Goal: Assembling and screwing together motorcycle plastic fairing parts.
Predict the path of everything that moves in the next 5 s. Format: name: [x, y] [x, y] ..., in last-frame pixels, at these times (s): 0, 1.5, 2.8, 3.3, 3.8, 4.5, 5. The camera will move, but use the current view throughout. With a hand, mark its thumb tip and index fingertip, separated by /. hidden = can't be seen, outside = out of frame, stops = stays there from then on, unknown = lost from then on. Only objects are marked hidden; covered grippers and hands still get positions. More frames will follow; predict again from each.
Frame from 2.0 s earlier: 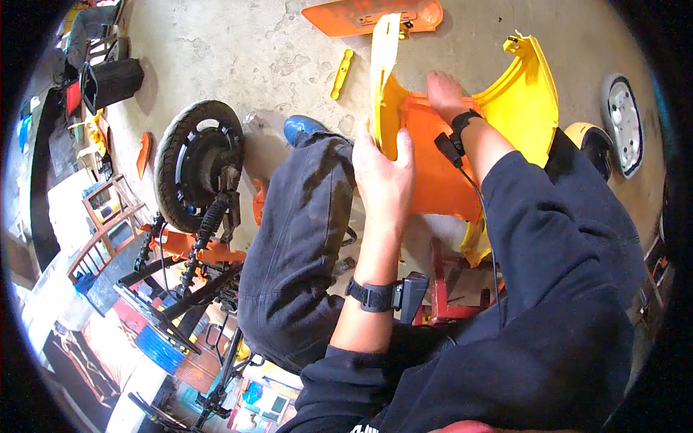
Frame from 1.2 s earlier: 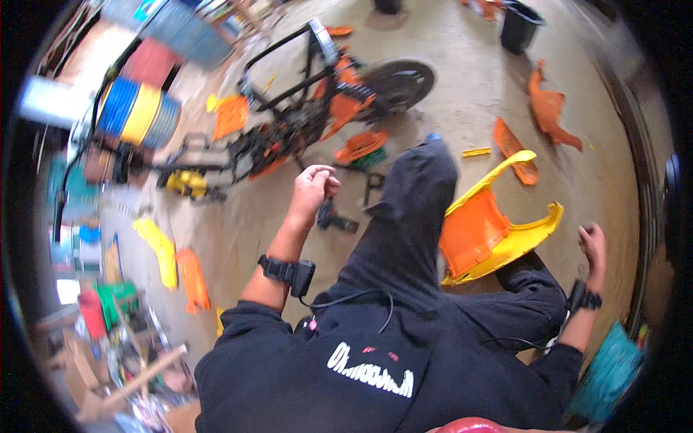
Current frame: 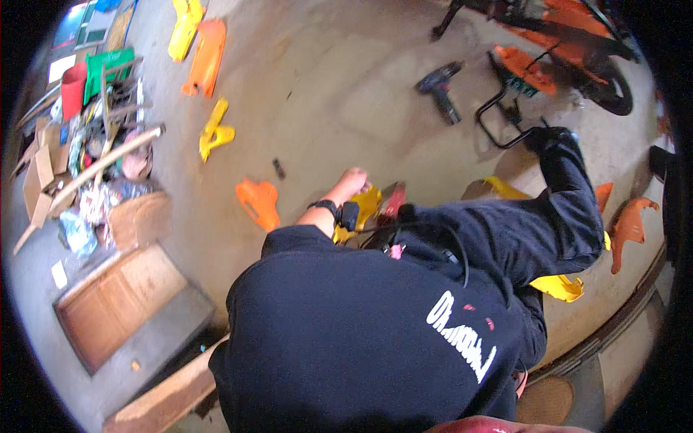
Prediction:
blue cordless drill: [440, 87] [438, 79] hidden [560, 194] [615, 298] hidden hidden
left hand: [364, 179]/[367, 184] [439, 114]/[439, 110] [541, 190]/[541, 167] [605, 200]/[604, 152] [607, 302]/[598, 288] unknown
right hand: [522, 365]/[518, 364] [425, 388]/[425, 385] [353, 382]/[354, 372] [496, 366]/[494, 362] [471, 310]/[470, 308] [470, 304]/[471, 306] [474, 295]/[473, 299]

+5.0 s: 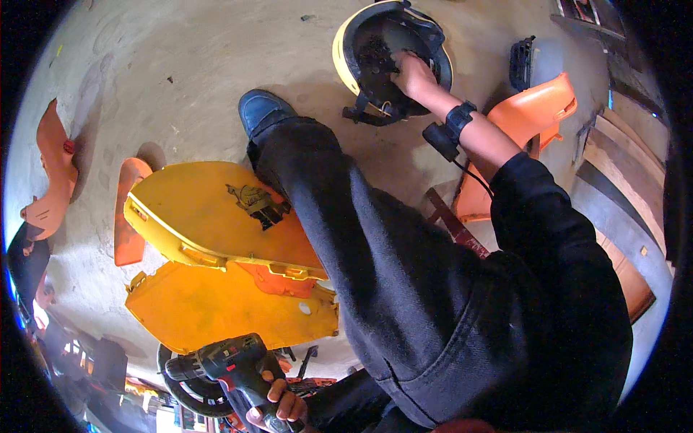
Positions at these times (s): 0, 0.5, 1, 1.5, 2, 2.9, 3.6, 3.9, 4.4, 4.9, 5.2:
blue cordless drill: hidden hidden hidden hidden hidden [241, 363] outside outside outside outside outside
handful of small dark screws: hidden hidden [391, 65] [393, 64] [399, 62] [406, 66] hidden hidden hidden hidden hidden
right hand: [392, 74]/[395, 59] [388, 71]/[394, 63] [388, 69]/[392, 62] [390, 63]/[391, 61] [408, 58]/[404, 54] [420, 49]/[399, 51] unknown

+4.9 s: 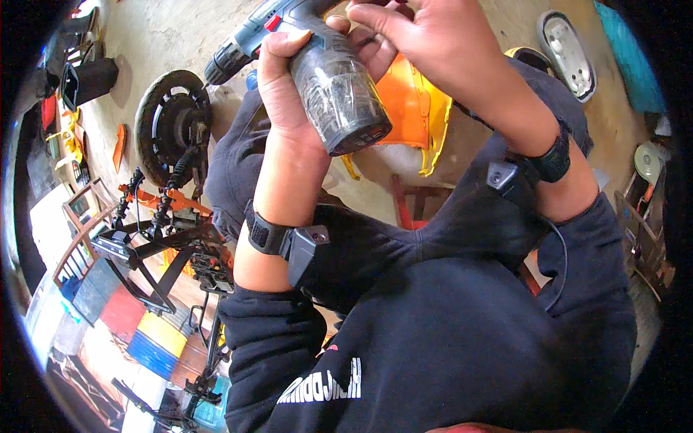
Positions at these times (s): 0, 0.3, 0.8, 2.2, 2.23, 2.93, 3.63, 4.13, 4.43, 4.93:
blue cordless drill: [303, 43] [313, 42] [296, 34] [312, 30] [311, 28] [301, 33] [387, 27] outside outside outside
handful of small dark screws: hidden hidden hidden [376, 7] [373, 9] [351, 47] hidden hidden hidden hidden
left hand: [276, 34]/[332, 16] [288, 41]/[349, 20] [310, 44]/[328, 23] [306, 31]/[345, 24] [298, 30]/[343, 21] [267, 42]/[330, 33] [384, 61]/[397, 64] [361, 46]/[375, 48] [389, 42]/[403, 43] [433, 44]/[458, 50]
right hand: [362, 4]/outside [366, 2]/[365, 1] outside [390, 3]/outside [384, 12]/[374, 3] [381, 37]/[368, 24] [365, 30]/[342, 40] outside outside outside

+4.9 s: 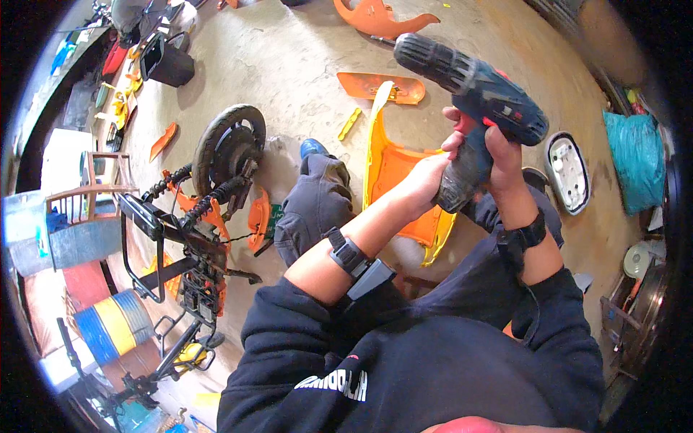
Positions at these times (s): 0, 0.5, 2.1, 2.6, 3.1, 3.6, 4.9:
blue cordless drill: [482, 114] [475, 108] [479, 144] [472, 152] [476, 154] [475, 143] [423, 132]
left hand: [459, 157]/[474, 164] [448, 159]/[455, 157] [362, 119]/[373, 112] [359, 116]/[363, 110] [374, 126]/[376, 123] [358, 111]/[376, 113] [375, 174]/[372, 165]
right hand: [497, 128]/[461, 100] [481, 103]/[461, 93] [468, 167]/[453, 142] [464, 179]/[448, 151] [469, 182]/[452, 153] [476, 164]/[450, 143] [415, 139]/[415, 145]

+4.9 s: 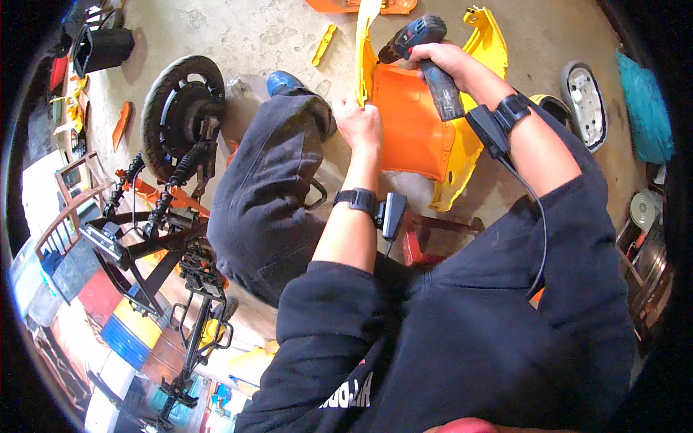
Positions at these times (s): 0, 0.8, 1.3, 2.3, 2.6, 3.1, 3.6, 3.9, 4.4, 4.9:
blue cordless drill: [422, 49] [409, 55] [409, 56] hidden hidden [402, 44] [403, 46] [403, 48] [404, 52] [402, 53]
left hand: [362, 106]/[357, 95] [364, 102]/[362, 97] [364, 118]/[359, 92] [364, 120]/[358, 93] [363, 119]/[359, 92] [366, 104]/[364, 100] [362, 117]/[358, 93] [363, 117]/[358, 93] [363, 102]/[361, 98] [364, 102]/[362, 98]
right hand: [412, 58]/[413, 65] [399, 51]/[399, 59] [402, 49]/[399, 56] unknown

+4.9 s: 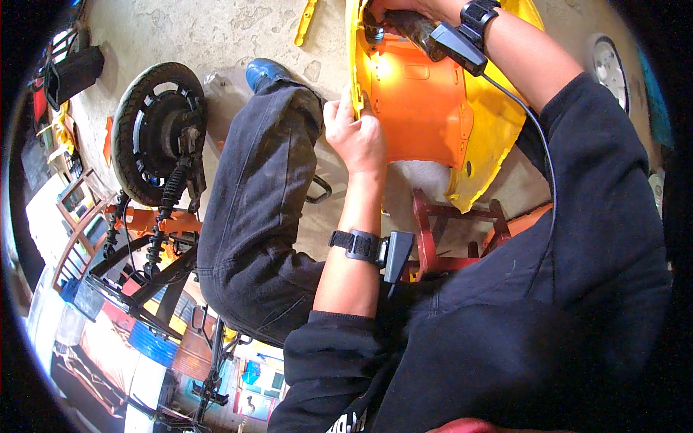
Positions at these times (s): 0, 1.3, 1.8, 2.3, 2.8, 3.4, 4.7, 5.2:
yellow and orange plastic fairing: [420, 102] [431, 104] [429, 110] [428, 121] stops
blue cordless drill: [405, 24] [406, 21] [440, 8] [553, 81] [605, 113] [639, 163] [629, 177] [632, 181]
small screw: hidden hidden hidden hidden hidden hidden [398, 67] [388, 56]
left hand: [362, 93]/[359, 87] [366, 104]/[361, 78] [359, 101]/[356, 89] [352, 87]/[341, 79] [337, 128]/[340, 86] [399, 75]/[395, 72] [376, 55]/[392, 56] [369, 53]/[388, 51]
right hand: [376, 23]/[378, 27] [378, 18]/[380, 26] [406, 5]/[410, 13] [526, 80]/[512, 83] [594, 101]/[573, 98] [644, 169]/[602, 146] [633, 205]/[594, 141] [629, 215]/[595, 150]

